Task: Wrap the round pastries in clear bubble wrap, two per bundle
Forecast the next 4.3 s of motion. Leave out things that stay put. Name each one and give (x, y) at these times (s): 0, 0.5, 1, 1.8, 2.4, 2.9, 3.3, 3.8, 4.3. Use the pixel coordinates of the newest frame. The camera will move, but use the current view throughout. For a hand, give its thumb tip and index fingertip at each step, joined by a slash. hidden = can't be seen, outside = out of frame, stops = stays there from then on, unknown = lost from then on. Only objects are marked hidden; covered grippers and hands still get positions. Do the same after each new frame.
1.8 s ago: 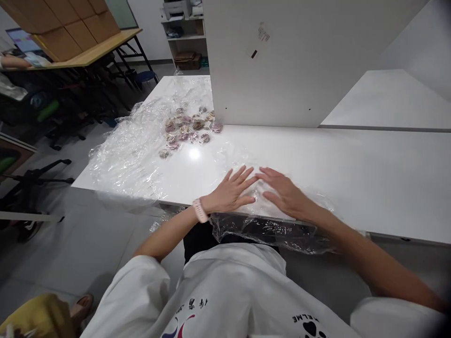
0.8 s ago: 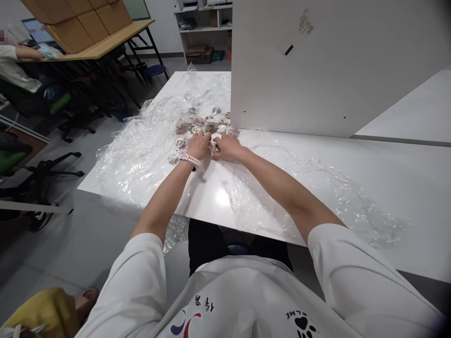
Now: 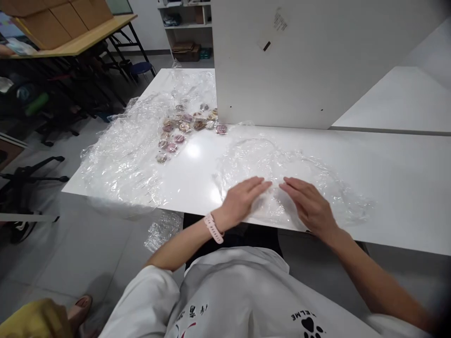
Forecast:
clear bubble wrap sheet: (282, 177) (284, 185) (268, 182) (267, 184) (265, 193) (266, 194) (267, 193) (267, 187) (283, 212)
pink round pastry: (196, 142) (196, 142) (196, 142) (264, 205) (260, 206) (257, 199) (259, 196) (270, 192) (293, 215)
brown round pastry: (244, 171) (300, 210) (300, 210) (292, 210) (287, 211) (292, 206) (289, 206) (294, 210) (317, 230)
left hand: (254, 190)/(272, 180) (244, 223)/(248, 222) (237, 189)/(238, 191) (256, 202)/(258, 197) (246, 221)/(258, 205) (249, 188)/(245, 186) (246, 197)/(244, 180) (266, 186)/(266, 181) (274, 195)/(271, 204)
right hand: (293, 198)/(278, 186) (305, 234)/(296, 229) (285, 191)/(291, 196) (285, 199)/(277, 193) (277, 229)/(273, 206) (284, 195)/(280, 189) (286, 215)/(281, 203) stops

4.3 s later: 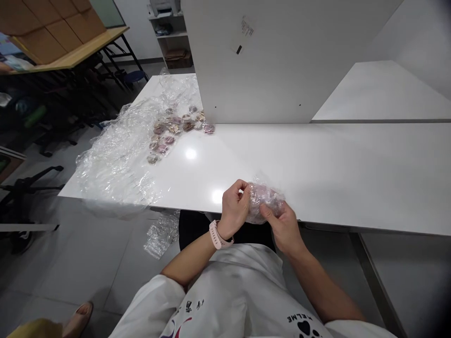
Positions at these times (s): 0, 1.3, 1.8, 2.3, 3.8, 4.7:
clear bubble wrap sheet: (264, 201) (326, 111) hidden hidden hidden hidden
clear bubble wrap sheet: hidden hidden hidden (102, 103) (263, 184) hidden
left hand: (252, 184)/(251, 193) (143, 135)/(135, 132) unknown

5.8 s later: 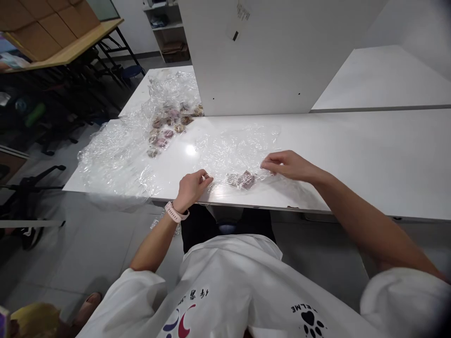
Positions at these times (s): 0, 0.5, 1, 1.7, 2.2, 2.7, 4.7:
clear bubble wrap sheet: (243, 164) (238, 159) (245, 169) (242, 176) (241, 178) (245, 186) (341, 120)
pinkish-brown round pastry: (233, 179) (230, 180) (227, 180) (231, 180) (231, 179) (241, 186) hidden
left hand: (210, 178)/(207, 181) (242, 187)/(244, 173) (230, 173)/(227, 167) (228, 169)/(224, 168) (220, 176)/(222, 166) (239, 172)/(241, 163) (149, 139)/(146, 142)
right hand: (261, 168)/(266, 174) (248, 173)/(245, 163) (253, 173)/(257, 178) (248, 172)/(247, 169) (253, 193)/(245, 178) (259, 196)/(239, 186) (217, 159)/(214, 163)

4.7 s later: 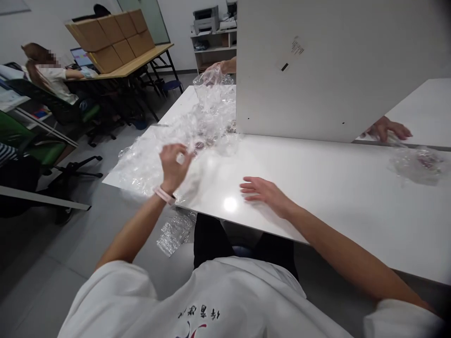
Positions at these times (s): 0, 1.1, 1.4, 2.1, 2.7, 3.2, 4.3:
clear bubble wrap sheet: hidden (281, 205) (284, 202) (292, 194) (289, 194) (298, 200) (291, 197)
left hand: (187, 149)/(184, 151) (157, 157)/(153, 144) (153, 140)/(152, 133) (204, 155)/(209, 147) (214, 154)/(212, 152) (214, 154)/(217, 147) (305, 218)/(318, 219)
right hand: (251, 178)/(244, 180) (318, 216)/(314, 207) unknown

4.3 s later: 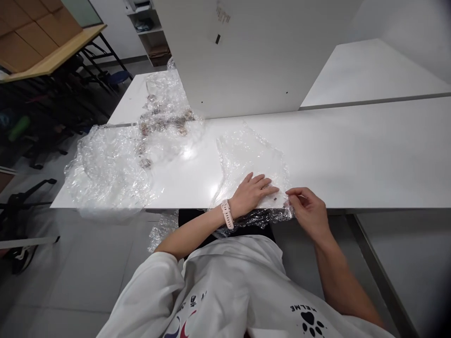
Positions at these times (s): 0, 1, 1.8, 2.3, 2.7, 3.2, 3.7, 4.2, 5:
clear bubble wrap sheet: (254, 174) (255, 175) (249, 163) (255, 168) (249, 167) (250, 176) (248, 173) (256, 170) (306, 133)
pink round pastry: hidden (252, 187) hidden hidden hidden (236, 179) (239, 177) (246, 172) (304, 132)
purple round pastry: hidden (268, 194) (265, 181) (260, 185) (259, 184) (257, 183) (257, 181) (259, 174) (312, 129)
left hand: (267, 189)/(278, 187) (224, 213)/(228, 210) (261, 195)/(263, 177) (253, 178)/(243, 183) (242, 209)/(246, 183) (232, 177)/(229, 176) (235, 189)/(228, 170) (243, 170)/(244, 162) (244, 179)/(243, 179)
right hand: (288, 193)/(284, 192) (288, 205)/(286, 207) (273, 170)/(274, 167) (261, 180)/(268, 190) (257, 204)/(252, 182) (268, 177)/(268, 182) (265, 191)/(261, 184) (259, 191)/(264, 180) (313, 126)/(305, 133)

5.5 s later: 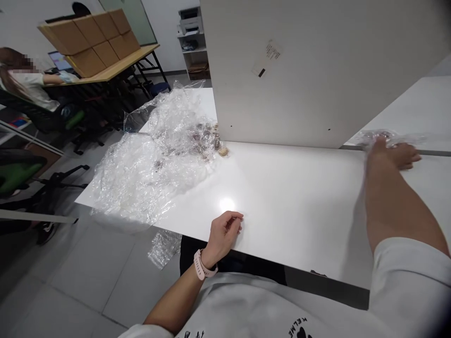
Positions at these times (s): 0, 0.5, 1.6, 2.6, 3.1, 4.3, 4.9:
clear bubble wrap sheet: (368, 166) (380, 146) hidden hidden hidden hidden hidden
clear bubble wrap sheet: hidden hidden (256, 223) (254, 245) (256, 243) (256, 243) (268, 240)
left hand: (240, 220)/(244, 220) (196, 164)/(198, 164) (208, 217)/(207, 209) (241, 251)/(244, 231) (208, 162)/(212, 157) (246, 276)/(262, 240) (221, 218)/(220, 223)

